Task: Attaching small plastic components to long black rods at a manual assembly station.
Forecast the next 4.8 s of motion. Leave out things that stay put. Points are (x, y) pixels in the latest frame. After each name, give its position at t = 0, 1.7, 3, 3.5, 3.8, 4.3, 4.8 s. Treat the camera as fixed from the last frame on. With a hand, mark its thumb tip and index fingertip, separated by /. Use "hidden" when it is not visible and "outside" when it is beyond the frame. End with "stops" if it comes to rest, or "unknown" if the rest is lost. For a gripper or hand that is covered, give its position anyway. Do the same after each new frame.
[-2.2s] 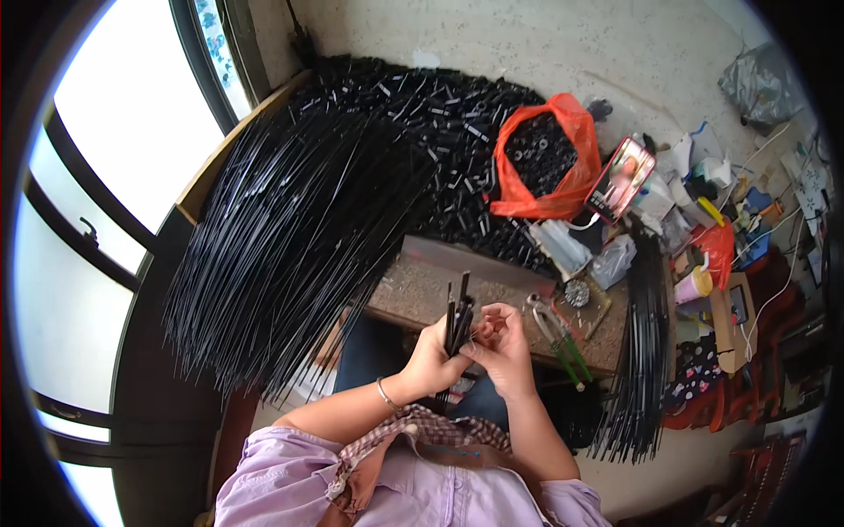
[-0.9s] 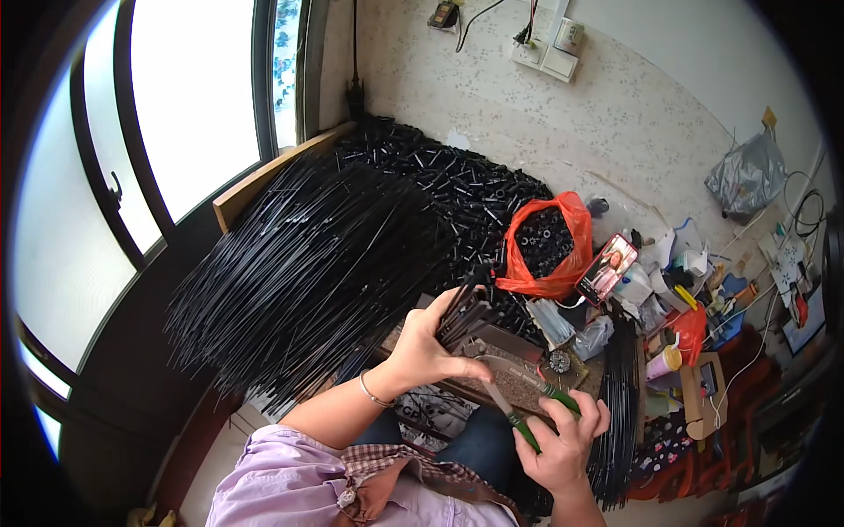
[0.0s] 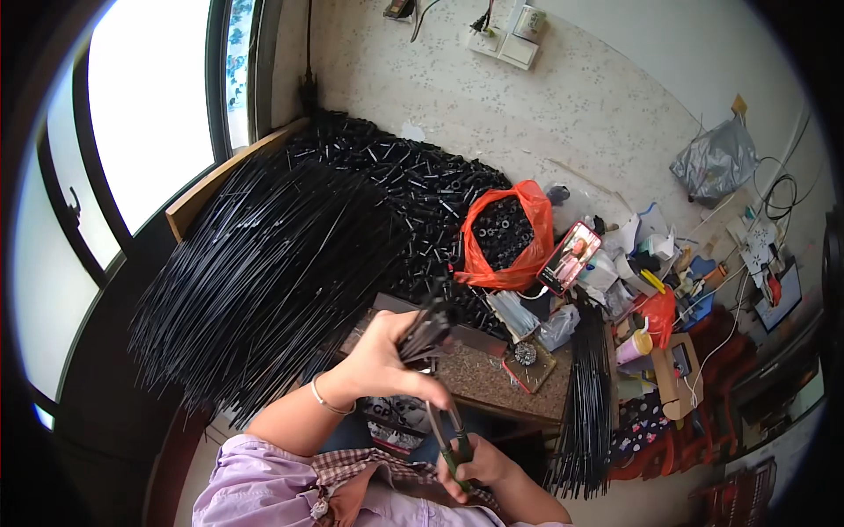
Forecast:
bundle of black rods: (423, 333) (406, 333) (404, 329) (388, 327) (408, 329) (421, 324) (426, 331)
green-handled pincers: (447, 427) (450, 404) (443, 419) (437, 413) (454, 397) (465, 393) (457, 415)
left hand: (456, 411)/(451, 352) (468, 378)/(454, 338) (428, 373)/(433, 349) (428, 359)/(424, 345) (457, 398)/(439, 338) (467, 401)/(454, 337) (478, 393)/(454, 357)
right hand: (459, 482)/(447, 470) (450, 440)/(456, 434) (494, 446)/(475, 473) (463, 469)/(439, 470) (472, 424)/(490, 396) (481, 423)/(501, 392) (476, 452)/(450, 425)

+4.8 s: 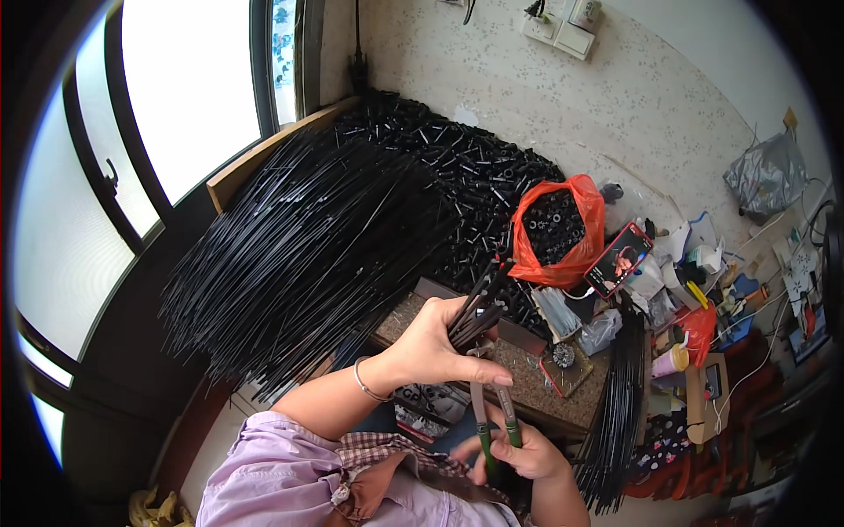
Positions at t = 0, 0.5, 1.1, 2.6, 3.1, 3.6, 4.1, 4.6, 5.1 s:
bundle of black rods: (472, 320) (457, 328) (453, 334) (498, 373) (481, 364) (470, 328) (478, 334) (457, 338) (440, 358)
green-handled pincers: (492, 411) (483, 386) (543, 340) (540, 449) (587, 340) (493, 416) (503, 405) (489, 405) (526, 374)
left hand: (518, 391)/(498, 350) (498, 383)/(488, 348) (489, 390)/(483, 356) (527, 432)/(522, 352) (511, 414)/(523, 353) (514, 394)/(504, 359) (511, 385)/(502, 352) (516, 383)/(490, 359) (472, 391)/(465, 371)
right hand: (504, 451)/(482, 419) (460, 429)/(460, 432) (564, 374)/(564, 372) (507, 407)/(529, 411) (515, 406)/(535, 384) (505, 461)/(490, 423) (516, 444)/(519, 417) (487, 447)/(486, 437) (524, 410)/(545, 403)

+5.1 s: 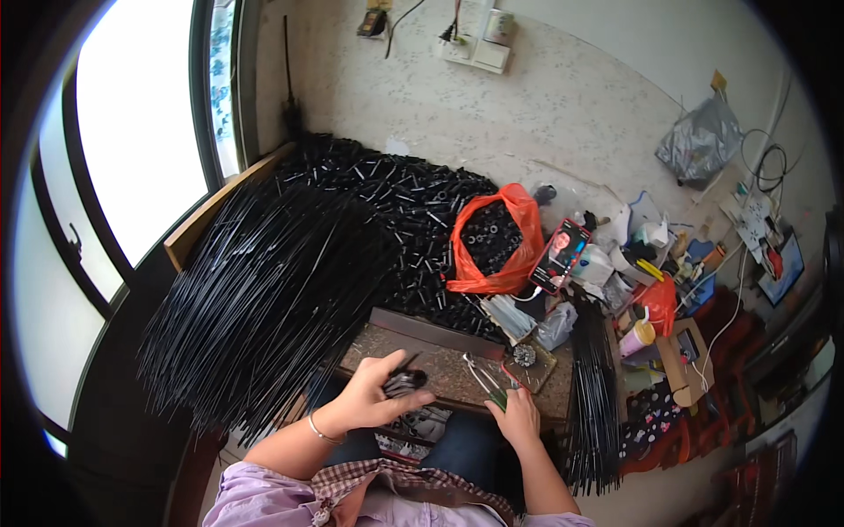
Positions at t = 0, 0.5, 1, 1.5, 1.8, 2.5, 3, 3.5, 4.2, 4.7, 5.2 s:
bundle of black rods: (400, 382) (422, 372) (438, 443) (441, 430) (450, 420) (465, 404) (475, 401) (434, 418) (427, 417) (429, 415) (430, 427)
black plastic ring cap: hidden hidden hidden hidden hidden hidden (448, 252) (471, 338) (456, 378) (462, 384) (459, 398)
left hand: (436, 407)/(426, 390) (281, 314)/(304, 333) (422, 436)/(425, 453) (480, 412)/(468, 406) (508, 381)/(497, 379) (479, 294)/(480, 292) (462, 269)/(462, 268) (469, 350)/(481, 343) (451, 384)/(458, 379) (458, 391)/(470, 386) (457, 410)/(465, 397)
right hand: (498, 417)/(518, 407) (536, 430)/(547, 378) (571, 413)/(551, 407) (493, 407)/(505, 401) (523, 403)/(523, 392) (521, 389)/(517, 378) (544, 377)/(542, 372) (497, 390)/(494, 382) (471, 407)/(477, 395) (480, 406)/(488, 392) (474, 413)/(465, 389)

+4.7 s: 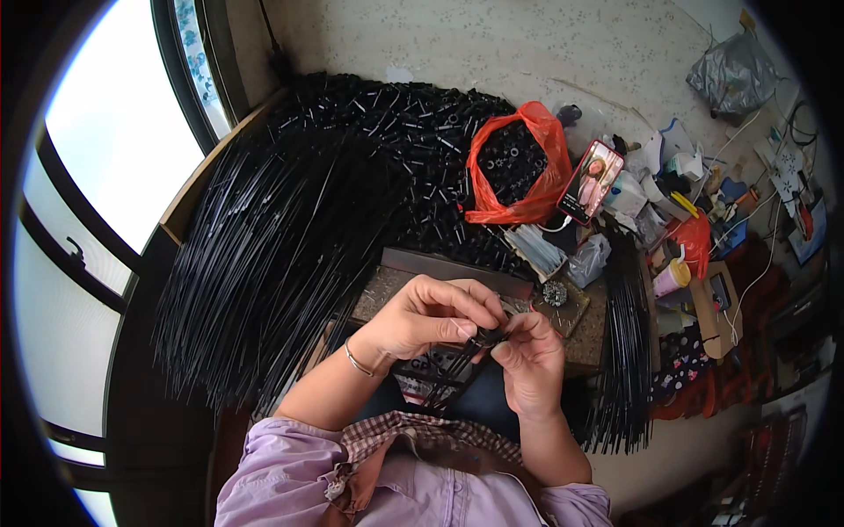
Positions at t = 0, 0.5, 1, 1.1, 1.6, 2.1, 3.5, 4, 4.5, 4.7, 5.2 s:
bundle of black rods: (450, 375) (451, 388) (462, 380) (462, 381) (459, 388) (455, 383) (459, 385) (454, 363) (401, 329) (414, 335) (410, 321)
green-handled pincers: (516, 323) (516, 323) (516, 323) (516, 323) (516, 323) (516, 323) (516, 323) (498, 337) (487, 338) (470, 378) (468, 373)
black plastic ring cap: (485, 337) (483, 352) (518, 326) (515, 331) (514, 335) (508, 336) (468, 353) (464, 336) (406, 304) (418, 317) (412, 299)
left hand: (481, 346)/(494, 340) (480, 367)/(489, 352) (504, 347)/(505, 338) (499, 350)/(499, 340) (506, 367)/(503, 352) (500, 351)/(497, 343) (481, 379)/(479, 361) (487, 349)/(503, 346) (419, 287)/(457, 282) (429, 297)/(469, 293) (453, 304)/(469, 294)
right hand: (506, 362)/(515, 343) (501, 368)/(490, 340) (530, 353)/(534, 321) (529, 355)/(532, 323) (530, 361)/(530, 331) (519, 363)/(523, 333) (494, 387)/(505, 382) (520, 387)/(520, 368) (530, 400)/(542, 387) (531, 423)/(509, 434) (498, 428)/(490, 423)

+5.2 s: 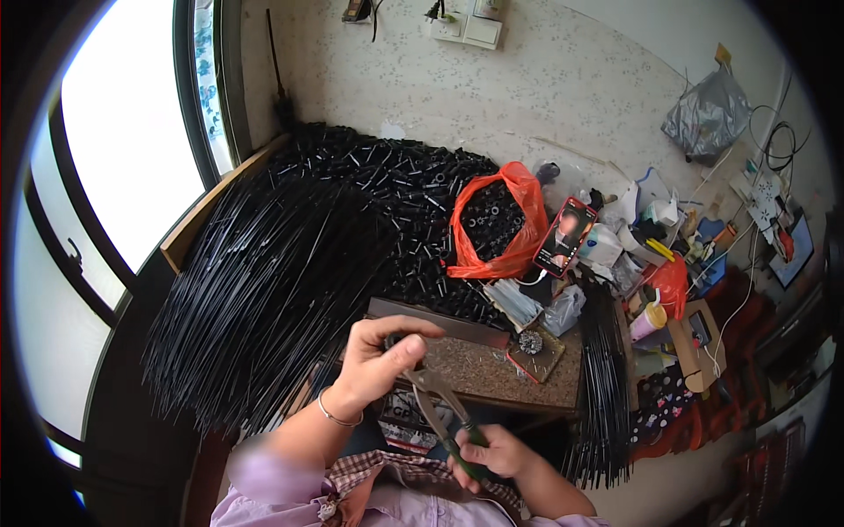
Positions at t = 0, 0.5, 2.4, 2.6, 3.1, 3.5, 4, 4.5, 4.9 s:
bundle of black rods: (392, 362) (416, 376) (417, 385) (424, 390) (460, 398) (471, 430) (459, 405) (471, 402) (414, 369)
green-handled pincers: (444, 414) (470, 424) (509, 326) (541, 322) (553, 356) (590, 362) (561, 367) (570, 354) (467, 415)
black plastic ring cap: (394, 343) (422, 357) (419, 372) (426, 376) (466, 386) (476, 425) (463, 395) (477, 392) (417, 355)
left hand: (431, 347)/(446, 340) (469, 415)/(471, 352) (470, 407)/(464, 368) (476, 409)/(473, 372) (518, 416)/(508, 355) (521, 460)/(522, 388) (516, 430)/(509, 373) (519, 428)/(527, 367) (475, 392)/(466, 358)
right hand: (474, 465)/(467, 462) (505, 471)/(479, 479) (536, 371)/(541, 357) (544, 366)/(555, 355) (502, 406)/(517, 383) (530, 394)/(546, 384) (495, 419)/(516, 396) (503, 403)/(528, 382) (484, 458)/(468, 436)

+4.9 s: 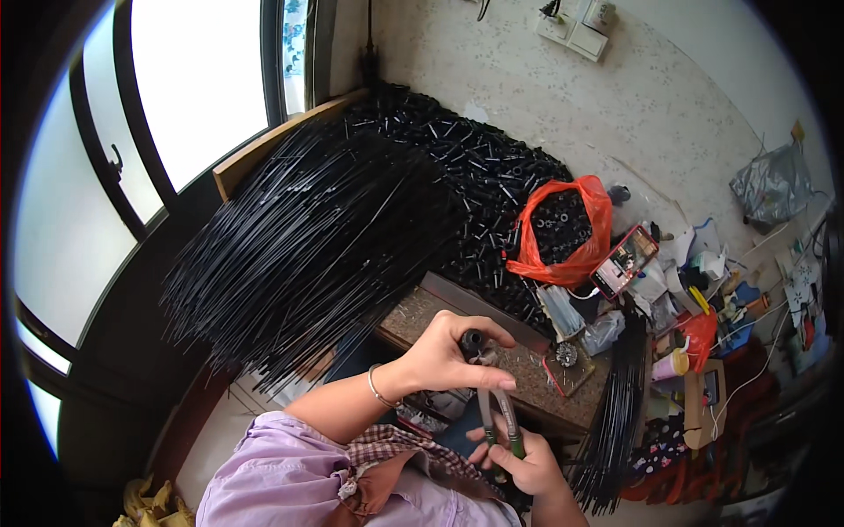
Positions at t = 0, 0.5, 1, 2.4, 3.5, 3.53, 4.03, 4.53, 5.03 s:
bundle of black rods: (466, 353) (473, 357) (467, 361) (669, 387) hidden hidden hidden hidden hidden
green-handled pincers: (497, 411) (512, 406) (498, 408) (522, 371) stops
bundle of black rods: hidden hidden hidden hidden (325, 194) (329, 192) (365, 146) (522, 177) (541, 247)
left hand: (520, 390)/(518, 355) (520, 375)/(512, 355) (523, 379)/(515, 358) (461, 353)/(467, 350) (343, 224)/(331, 221) (346, 231)/(332, 224) (394, 164)/(376, 168) (551, 211)/(538, 207) (566, 267)/(564, 266)
right hand: (501, 456)/(490, 431) (522, 447)/(531, 415) (495, 448)/(499, 426) (656, 436)/(671, 428) (514, 400)/(515, 384) (515, 398)/(515, 383) (534, 398)/(527, 387) (542, 405)/(538, 392) (487, 377)/(493, 350)

